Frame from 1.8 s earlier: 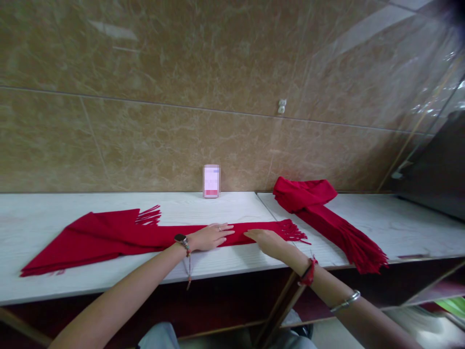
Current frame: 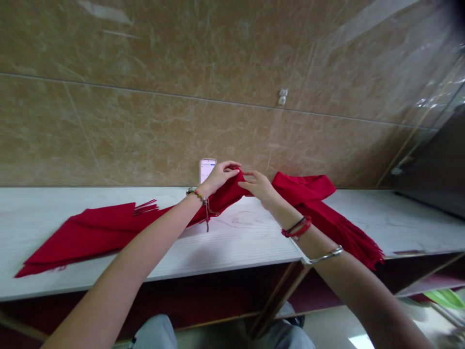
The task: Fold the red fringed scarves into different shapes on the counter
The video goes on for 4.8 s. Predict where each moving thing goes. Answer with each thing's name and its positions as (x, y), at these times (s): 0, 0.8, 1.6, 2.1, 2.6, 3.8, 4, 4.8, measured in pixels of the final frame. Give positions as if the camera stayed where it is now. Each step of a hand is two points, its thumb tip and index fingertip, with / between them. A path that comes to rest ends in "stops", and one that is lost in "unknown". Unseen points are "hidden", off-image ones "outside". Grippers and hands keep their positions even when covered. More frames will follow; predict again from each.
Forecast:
red fringed scarf: (138, 225) (144, 229) (154, 230) (153, 230) (154, 230) (153, 231) (152, 231) (153, 240)
left hand: (238, 171)/(240, 167) (240, 203)/(246, 197) unknown
right hand: (239, 183)/(241, 174) (263, 196)/(263, 183) (266, 209)/(269, 204) (270, 216)/(272, 202) (263, 219)/(260, 206) (256, 225)/(254, 214) (255, 227)/(256, 214) (209, 228)/(207, 212)

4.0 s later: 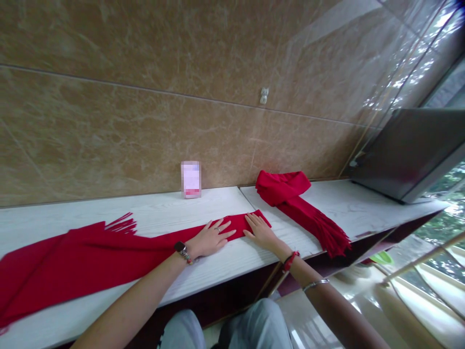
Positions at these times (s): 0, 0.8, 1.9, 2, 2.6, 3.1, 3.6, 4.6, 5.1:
red fringed scarf: (131, 257) (131, 265) (123, 252) (126, 251) (127, 247) (114, 259) (111, 264) (104, 260) (107, 257)
left hand: (227, 241)/(237, 232) (158, 242)/(167, 224) (7, 254)/(28, 236) (38, 249)/(48, 231) (84, 232)/(97, 229) (48, 279)/(74, 267) (40, 295)/(53, 295) (176, 249)/(186, 237) (174, 248)/(177, 237)
right hand: (244, 230)/(244, 217) (198, 240)/(194, 222) (200, 235)/(192, 227) (201, 235)/(192, 229) (204, 230)/(193, 226) (204, 244)/(191, 242) (206, 250)/(193, 250) (197, 244)/(190, 231) (224, 233)/(219, 221)

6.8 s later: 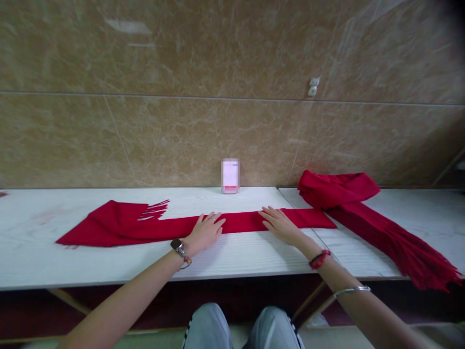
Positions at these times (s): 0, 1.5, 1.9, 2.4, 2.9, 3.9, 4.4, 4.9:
red fringed scarf: (166, 229) (173, 227) (172, 227) (158, 229) (159, 230) (155, 231) (154, 231) (162, 232)
left hand: (220, 228)/(223, 220) (243, 228)/(249, 219) (232, 230)/(238, 221) (223, 223)/(229, 218) (218, 220)/(223, 214) (217, 210)/(218, 210) (216, 211)/(219, 209) (131, 208)/(129, 200)
right hand: (264, 222)/(258, 213) (293, 217)/(286, 208) (294, 216)/(289, 208) (299, 215)/(294, 208) (241, 231)/(230, 225) (223, 234)/(219, 218) (230, 226)/(221, 217) (233, 232)/(221, 223)

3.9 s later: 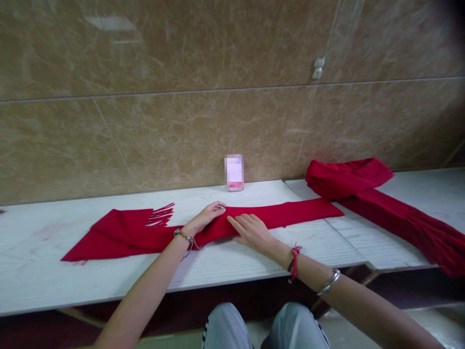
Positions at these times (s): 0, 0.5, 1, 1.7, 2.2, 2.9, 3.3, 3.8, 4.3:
red fringed scarf: (163, 238) (162, 238) (171, 239) (164, 239) (162, 235) (232, 194) (224, 217) (232, 219) (232, 218)
left hand: (227, 211)/(227, 210) (224, 211)/(227, 209) (135, 217)/(132, 208) (110, 239)/(121, 218) (228, 218)/(226, 217) (262, 163)/(259, 165) (303, 187)/(299, 181) (293, 214)/(295, 193) (284, 210)/(292, 205)
right hand: (234, 235)/(228, 219) (241, 226)/(231, 217) (244, 232)/(231, 224) (248, 229)/(234, 224) (254, 226)/(244, 218) (280, 177)/(273, 155) (320, 197)/(319, 183) (327, 195)/(321, 186) (332, 209)/(318, 201)

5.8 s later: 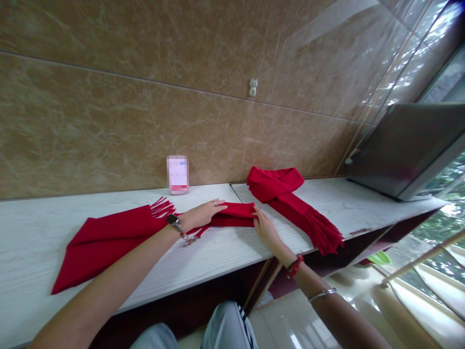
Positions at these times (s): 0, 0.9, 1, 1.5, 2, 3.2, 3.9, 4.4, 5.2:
red fringed scarf: (151, 226) (154, 225) (156, 225) (157, 228) (157, 228) (167, 231) (147, 239) (144, 238) (141, 239)
left hand: (209, 213)/(229, 210) (213, 221)/(228, 216) (218, 221)/(228, 216) (214, 217)/(227, 212) (214, 226)/(226, 220) (112, 220)/(114, 210) (103, 213)/(117, 210) (47, 209)/(59, 202) (24, 239)/(28, 233)
right hand: (256, 220)/(249, 214) (255, 224)/(245, 215) (256, 225)/(245, 214) (256, 221)/(248, 213) (255, 225)/(247, 216) (191, 215)/(188, 203) (158, 244)/(153, 223) (162, 242)/(157, 227) (170, 237)/(166, 225)

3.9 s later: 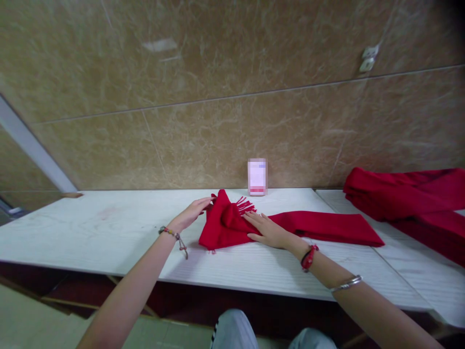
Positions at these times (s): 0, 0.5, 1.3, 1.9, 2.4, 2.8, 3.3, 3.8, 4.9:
red fringed scarf: (240, 230) (234, 227) (230, 227) (224, 227) (227, 227) (224, 227) (225, 230) (226, 231) (214, 219)
left hand: (213, 203)/(218, 201) (182, 195)/(186, 191) (171, 211)/(171, 208) (165, 212)/(166, 201) (184, 213)/(189, 214) (178, 229)/(186, 228) (177, 235)/(185, 237) (210, 226)/(217, 226) (237, 232)/(256, 227)
right hand: (248, 236)/(242, 216) (251, 236)/(244, 221) (257, 233)/(251, 220) (267, 232)/(258, 222) (270, 227)/(258, 222) (271, 231)/(258, 226) (272, 236)/(258, 232) (268, 238)/(256, 229) (325, 222)/(316, 210)

